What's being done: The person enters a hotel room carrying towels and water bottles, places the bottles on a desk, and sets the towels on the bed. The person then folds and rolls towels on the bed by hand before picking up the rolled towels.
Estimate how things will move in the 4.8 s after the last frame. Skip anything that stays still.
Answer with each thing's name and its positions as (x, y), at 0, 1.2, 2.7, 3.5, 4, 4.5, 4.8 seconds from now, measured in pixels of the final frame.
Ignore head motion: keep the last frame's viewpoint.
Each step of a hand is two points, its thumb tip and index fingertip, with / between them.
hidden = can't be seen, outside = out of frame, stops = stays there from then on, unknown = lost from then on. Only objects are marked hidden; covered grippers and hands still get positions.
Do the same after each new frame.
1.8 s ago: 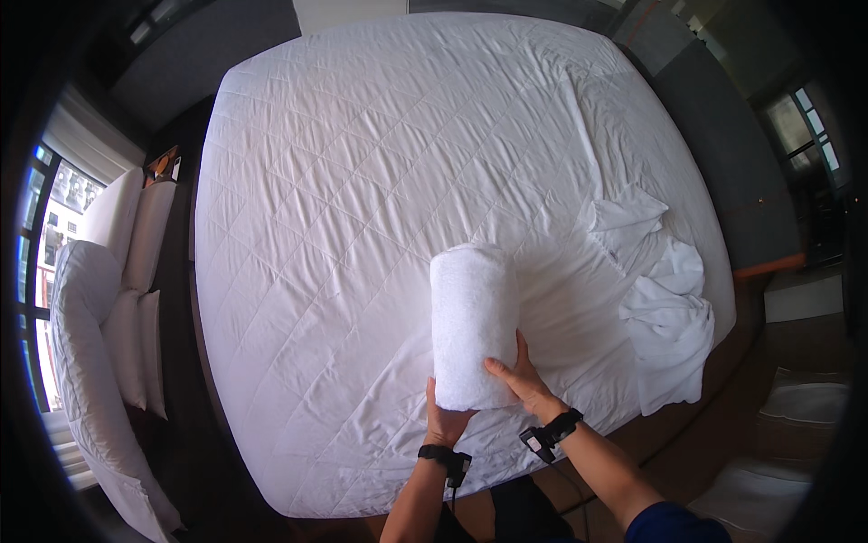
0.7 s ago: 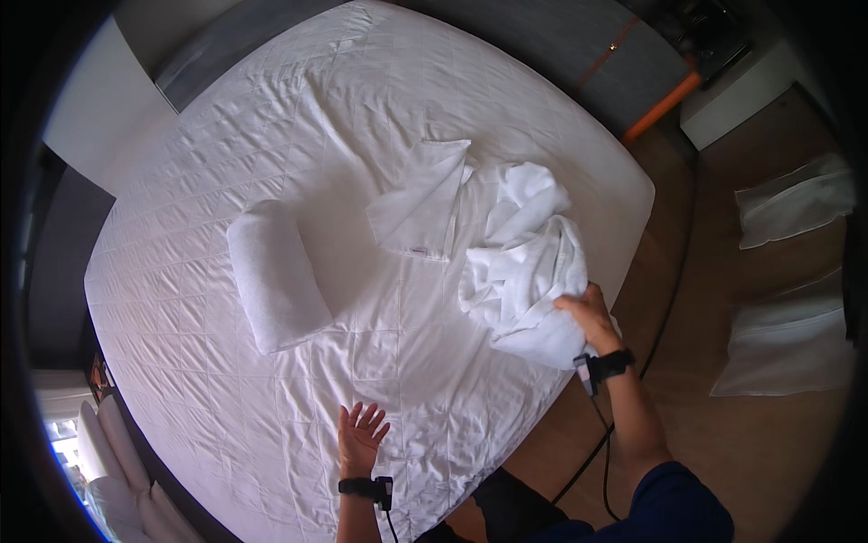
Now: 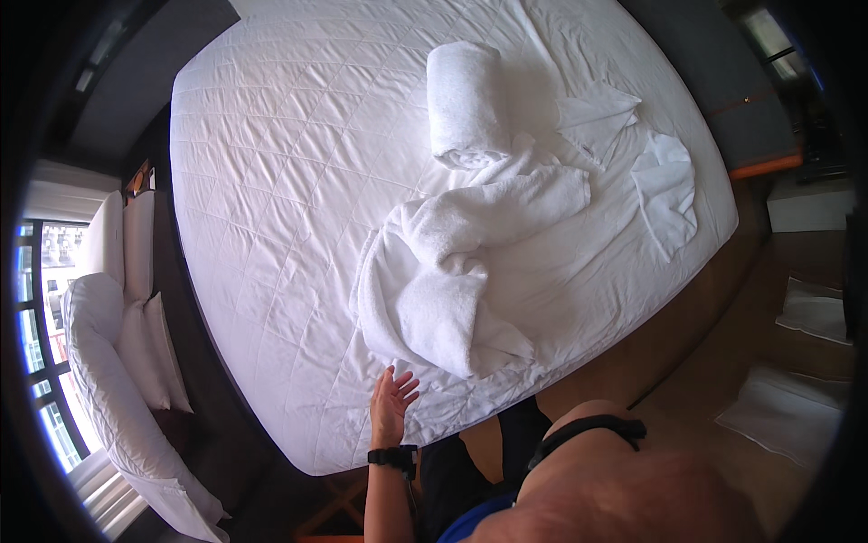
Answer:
white bath towel: (445, 269) (240, 325) (453, 333) (426, 357) (416, 351) (408, 356) (432, 354)
left hand: (386, 372)/(394, 365) (296, 437)/(299, 413) (326, 410)/(305, 411) (374, 468)/(373, 460) (348, 415)/(356, 414) (367, 448)/(365, 447) (331, 422)/(329, 422)
right hand: outside (319, 420)/(302, 395) (527, 314)/(531, 297) (437, 423)/(434, 415) (406, 417)/(400, 414) (375, 417)/(364, 407) (328, 356)/(324, 350)

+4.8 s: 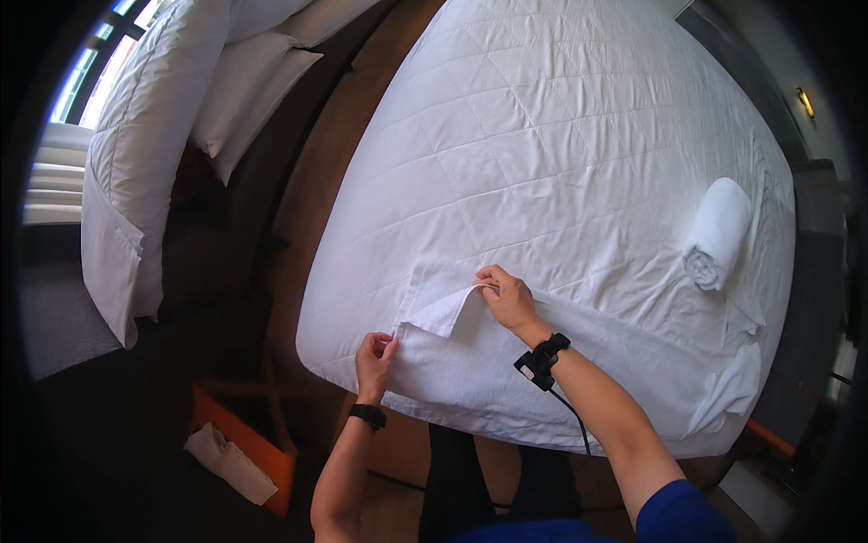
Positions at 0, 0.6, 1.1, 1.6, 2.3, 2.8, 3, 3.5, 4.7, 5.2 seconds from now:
white bath towel: (556, 367) (568, 369) (616, 381) (623, 377) (579, 345) (615, 360) (616, 351) (605, 349) (567, 341) (546, 345)
left hand: (396, 342)/(389, 340) (403, 304)/(404, 304) (589, 416)/(581, 367) (576, 380)/(556, 356) (358, 309)/(330, 283) (566, 411)/(582, 374) (562, 412)/(580, 374) (572, 417)/(590, 377) (352, 311)/(324, 289) (354, 286)/(358, 280)
right hand: (482, 289)/(481, 279) (460, 347)/(475, 317) (596, 401)/(579, 376) (644, 398)/(644, 395) unknown

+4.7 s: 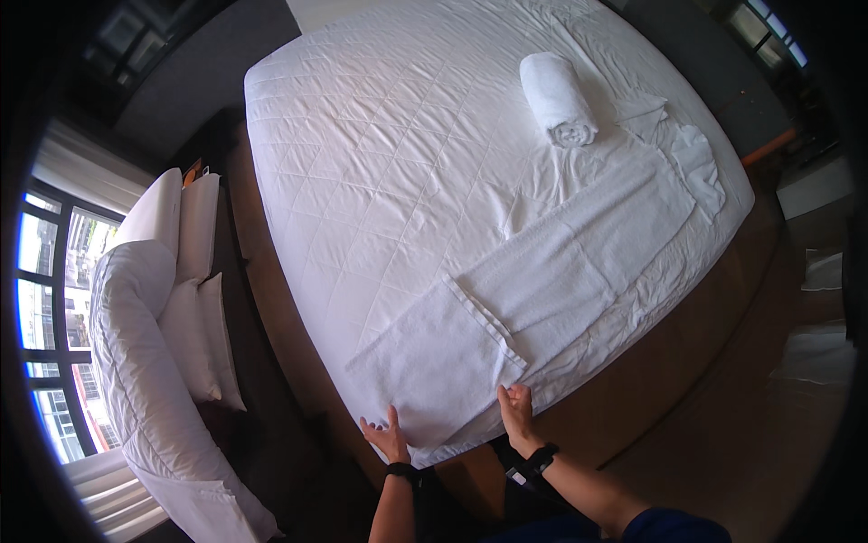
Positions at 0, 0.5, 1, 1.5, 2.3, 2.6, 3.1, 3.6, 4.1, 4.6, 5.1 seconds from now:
white bath towel: (542, 285) (536, 302) (531, 311) (517, 321) (525, 326) (520, 333) (529, 329) (544, 312) (546, 313) (511, 365) (520, 363)
left hand: (398, 410)/(370, 414) (382, 395)/(384, 389) (372, 403)/(360, 382) (408, 398)/(414, 385) (426, 402)/(436, 394) (430, 404)/(437, 396) (458, 386)/(471, 366) (491, 361)/(504, 341) (489, 335)/(480, 291) (452, 384)/(428, 365) (498, 312)/(498, 327)
right hand: (497, 389)/(500, 393) (468, 427)/(469, 429) (423, 457)/(447, 453) (439, 434)/(458, 417) (500, 357)/(521, 349) (509, 365)/(526, 368) (458, 403)/(472, 376) (478, 373)/(498, 347) (515, 362)/(524, 323) (451, 422)/(468, 388) (493, 393)/(505, 349)

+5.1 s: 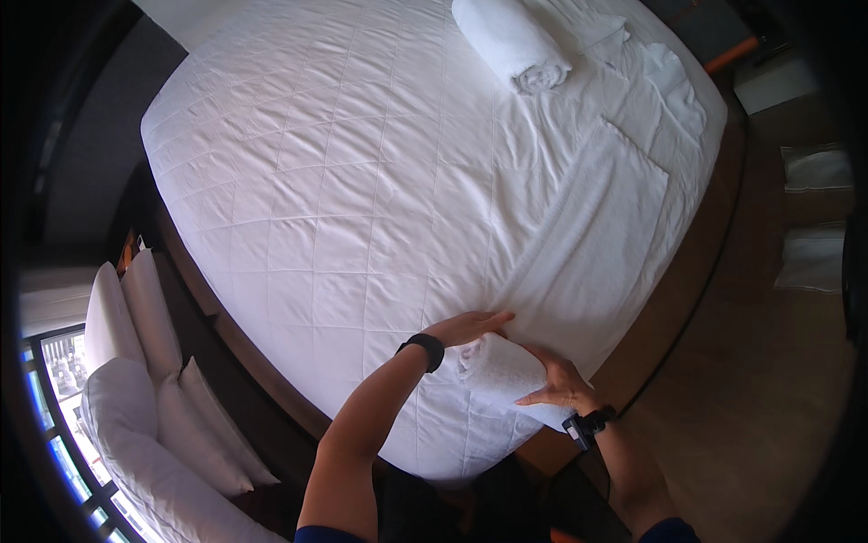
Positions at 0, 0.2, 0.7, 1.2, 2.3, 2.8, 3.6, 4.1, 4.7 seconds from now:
white bath towel: (536, 346) (520, 379) (535, 364) (559, 352) (603, 250) (619, 212) (671, 148) (624, 89) (432, 71)
left hand: (505, 319)/(507, 327) (469, 362)/(473, 370) (523, 412)/(544, 374) (536, 365)/(530, 322) (589, 280)/(600, 250) (613, 207)/(585, 215) (625, 176)/(629, 169) (630, 145)/(557, 136) (408, 71)/(417, 88)
right hand: (523, 406)/(521, 350) (507, 434)/(494, 387) (514, 425)/(543, 391) (544, 392)/(572, 338) (582, 305)/(603, 253) (636, 210)/(606, 181) (710, 181)/(662, 126) (701, 129)/(631, 62) (518, 41)/(506, 25)

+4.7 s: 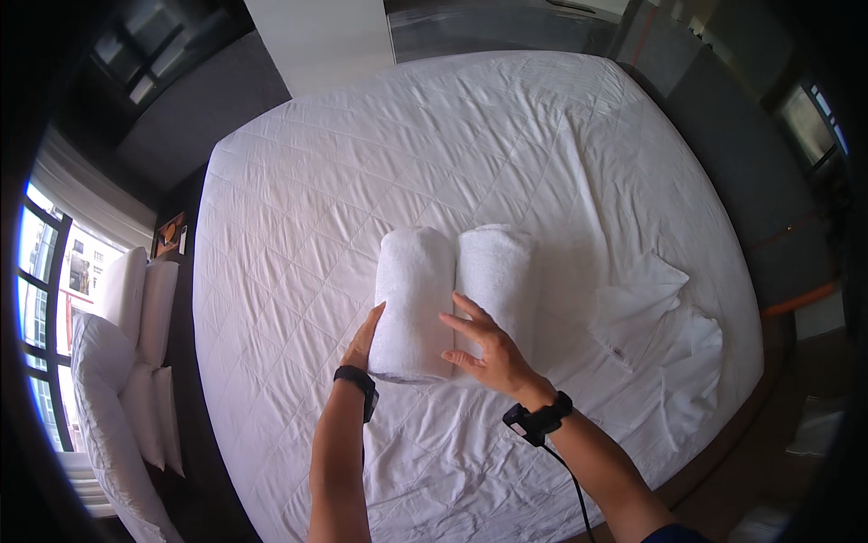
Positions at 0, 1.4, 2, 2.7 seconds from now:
rolled white bath towel: (496, 292) outside (753, 535) hidden
white bath towel: (414, 305) outside (735, 512) (814, 397)
right hand: (484, 342)/(489, 310) outside outside/(732, 538) (806, 455)/(801, 448)

